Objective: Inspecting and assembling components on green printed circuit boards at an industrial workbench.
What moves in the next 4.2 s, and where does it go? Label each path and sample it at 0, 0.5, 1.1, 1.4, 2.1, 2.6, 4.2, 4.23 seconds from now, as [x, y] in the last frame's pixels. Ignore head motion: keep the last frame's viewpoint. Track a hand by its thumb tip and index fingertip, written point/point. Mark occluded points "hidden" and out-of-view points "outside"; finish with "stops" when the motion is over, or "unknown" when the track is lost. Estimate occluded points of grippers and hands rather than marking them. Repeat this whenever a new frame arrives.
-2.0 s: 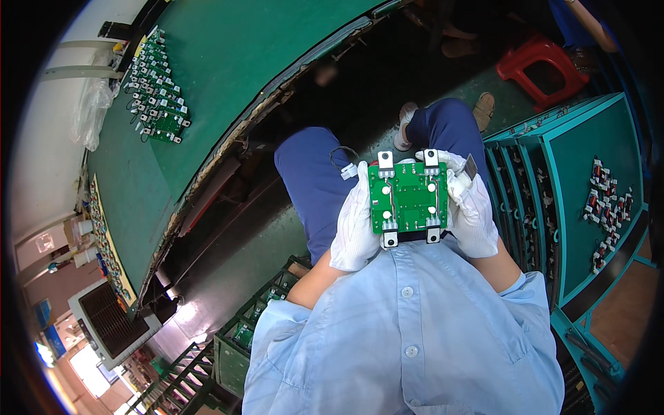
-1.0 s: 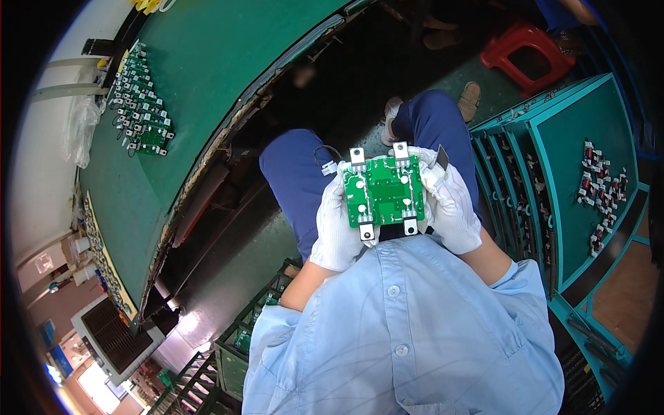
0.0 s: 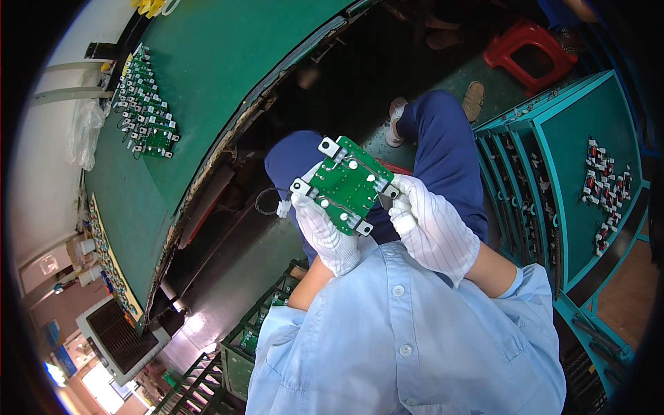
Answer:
green circuit board: [345, 187] [348, 185] [373, 212] [373, 215] [384, 219] [393, 233] hidden hidden
blade with taped handle: [395, 211] [394, 208] [413, 199] [412, 204] [429, 151] [399, 194] [406, 208] [405, 208]
left hand: [293, 203]/[311, 168] [291, 200]/[309, 166] [327, 173]/[362, 176] [330, 179]/[359, 180] [340, 179]/[370, 179] [359, 180]/[389, 194] unknown
right hand: [398, 213]/[395, 180] [393, 211]/[391, 184] [421, 196]/[404, 152] [423, 207]/[408, 176] [425, 160]/[416, 141] [408, 193]/[398, 183] [420, 210]/[400, 195] [418, 210]/[399, 195]

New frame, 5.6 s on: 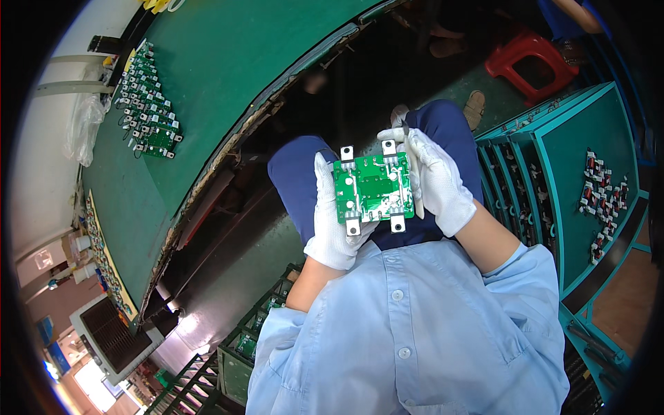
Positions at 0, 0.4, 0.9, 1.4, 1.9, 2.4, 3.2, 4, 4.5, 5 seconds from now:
green circuit board: [373, 189] [391, 201] [390, 198] [383, 194] [356, 188] [246, 184] [167, 163] [189, 133] [166, 152] [166, 152]
blade with taped handle: [411, 151] [411, 141] [411, 136] [400, 141] [387, 166] [372, 162] hidden hidden hidden hidden
left hand: [319, 158]/[374, 158] [346, 178]/[373, 162] [335, 174]/[365, 159] [319, 163]/[373, 160] [338, 181]/[338, 165] [223, 184]/[218, 167] [154, 171]/[143, 166] [179, 149]/[176, 152] [205, 157]/[192, 151] [279, 120]/[278, 102]
right hand: [412, 135]/[385, 139] [417, 143]/[386, 141] [415, 139]/[386, 136] [404, 142]/[379, 149] [384, 149]/[364, 155] [368, 153]/[355, 146] [376, 164]/[364, 155] [398, 160]/[399, 141] [579, 215]/[576, 218] [576, 205]/[575, 207]

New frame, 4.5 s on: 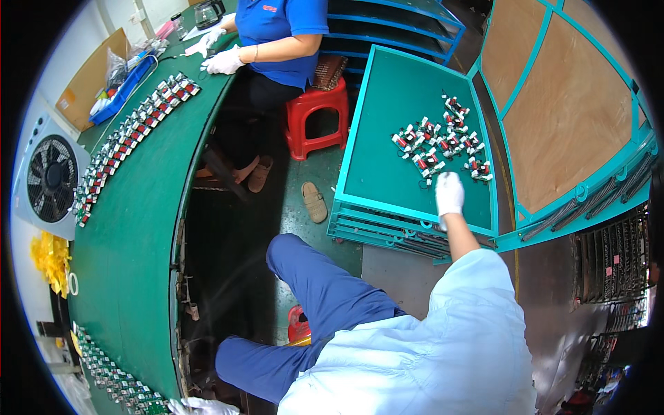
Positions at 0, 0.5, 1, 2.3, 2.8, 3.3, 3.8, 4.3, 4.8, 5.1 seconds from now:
green circuit board: [427, 163] [424, 166] [347, 261] [269, 354] [271, 353] [269, 372] stops
blade with taped handle: hidden hidden hidden [286, 301] [292, 300] [286, 317] [290, 310] [294, 311] [299, 310] [301, 307]
left hand: [180, 402]/[169, 403] [193, 359]/[183, 348] [266, 320]/[276, 301] [242, 353]/[238, 335] [263, 354]/[243, 336] [289, 374]/[272, 347] [241, 367]/[255, 345] [253, 371]/[259, 351] [282, 366]/[275, 348] [272, 363]/[271, 344]
right hand: [436, 175]/[439, 178] [431, 168]/[434, 168] [378, 248]/[377, 244] [277, 308]/[275, 316] [281, 303]/[283, 314] [280, 322]/[286, 330] [284, 317]/[273, 324] [290, 319]/[276, 323] [296, 322]/[276, 316] [298, 319]/[280, 316]

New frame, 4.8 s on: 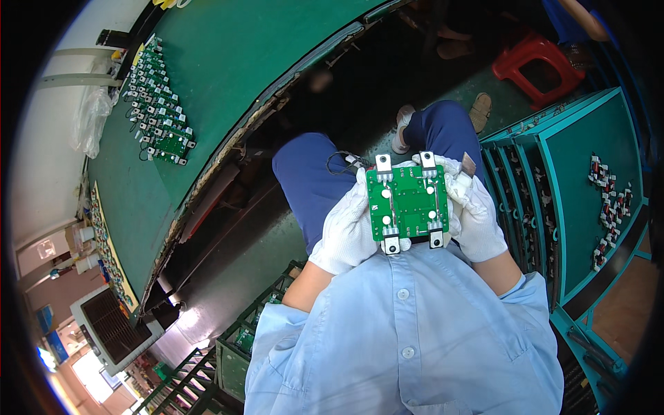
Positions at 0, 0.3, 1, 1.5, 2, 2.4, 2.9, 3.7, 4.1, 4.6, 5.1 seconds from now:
green circuit board: [408, 201] [405, 199] [409, 192] [418, 194] [473, 206] [470, 191] [444, 192] [429, 194] [431, 181] [430, 180] [440, 184]
blade with taped handle: [463, 176] [461, 176] [452, 168] [438, 170] [491, 157] [486, 153] [490, 163] [497, 182] [491, 163] [486, 160] [469, 156]
left hand: [382, 205]/[393, 182] [382, 192]/[396, 174] [361, 168]/[398, 173] [379, 185]/[395, 166] [457, 196]/[449, 157] [461, 178]/[459, 156] [402, 178]/[434, 168] [369, 160]/[427, 153] [377, 158]/[441, 160] [379, 157]/[445, 162] [405, 174]/[444, 181]
right hand: [452, 182]/[430, 157] [449, 181]/[429, 161] [442, 169]/[423, 156] [430, 174]/[409, 163] [464, 168]/[455, 156] [471, 169]/[474, 161] [462, 175]/[465, 157] [478, 178]/[474, 156] [478, 163]/[460, 138] [471, 161]/[448, 145] [461, 161]/[440, 150]

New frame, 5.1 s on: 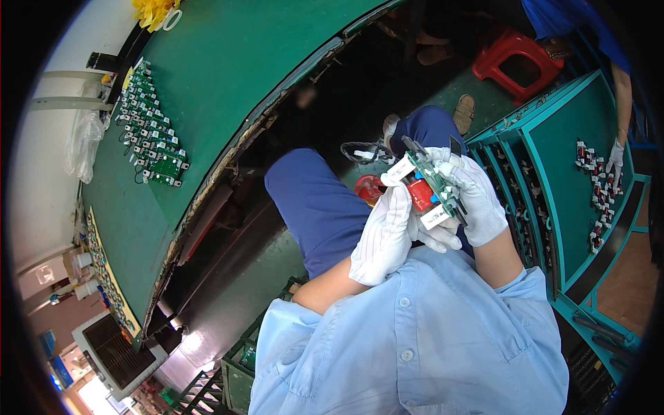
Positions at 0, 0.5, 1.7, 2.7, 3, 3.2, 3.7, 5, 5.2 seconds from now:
green circuit board: [427, 187] [427, 187] [416, 194] [421, 205] [419, 205] [416, 200] [411, 186] [397, 204] [395, 202]
blade with taped handle: [453, 157] [451, 157] [482, 175] [506, 192] [501, 189] [490, 186] [500, 182] [441, 212] [439, 210]
left hand: [392, 180]/[432, 184] [393, 180]/[435, 184] [345, 173]/[397, 165] [376, 182]/[404, 173] [363, 173]/[406, 172] [371, 171]/[407, 178] [356, 165]/[405, 165] [357, 191]/[373, 179] [345, 189]/[374, 179]
right hand: [446, 162]/[425, 154] [443, 164]/[423, 157] [465, 173]/[449, 151] [491, 191]/[463, 164] [485, 184]/[461, 159] [481, 185]/[456, 167] [495, 164]/[470, 153] [448, 218]/[441, 149] [444, 213]/[437, 149]

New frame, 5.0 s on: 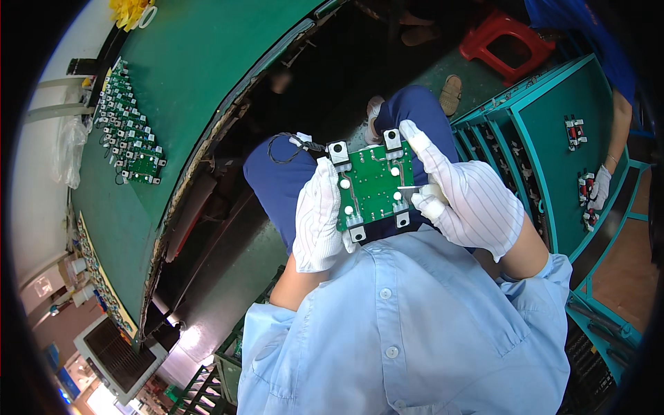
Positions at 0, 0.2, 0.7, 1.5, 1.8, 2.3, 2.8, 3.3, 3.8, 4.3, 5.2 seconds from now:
green circuit board: [373, 185] [371, 183] [365, 179] [376, 186] [371, 181] [321, 156] [322, 158] [382, 199] [387, 211] [383, 218] [387, 197]
blade with taped handle: [419, 192] [416, 190] [409, 188] [422, 135] [399, 139] [379, 197] [354, 208] [401, 162] [393, 184] [391, 194] [410, 117]
left hand: [328, 173]/[348, 159] [315, 172]/[348, 159] [310, 167]/[344, 155] [309, 154]/[370, 152] [309, 152]/[367, 148] [298, 182]/[307, 158] [292, 185]/[305, 162] [322, 163]/[379, 168] [347, 175]/[382, 170] [339, 176]/[382, 186] [347, 162]/[375, 172]
right hand: [428, 199]/[417, 124] [423, 193]/[412, 124] [415, 191]/[406, 120] [426, 136]/[414, 72] [408, 138]/[393, 99] [386, 206]/[383, 185] [364, 215]/[361, 201] [419, 164]/[408, 146] [415, 185]/[396, 174] [415, 193]/[399, 182] [409, 122]/[404, 120]

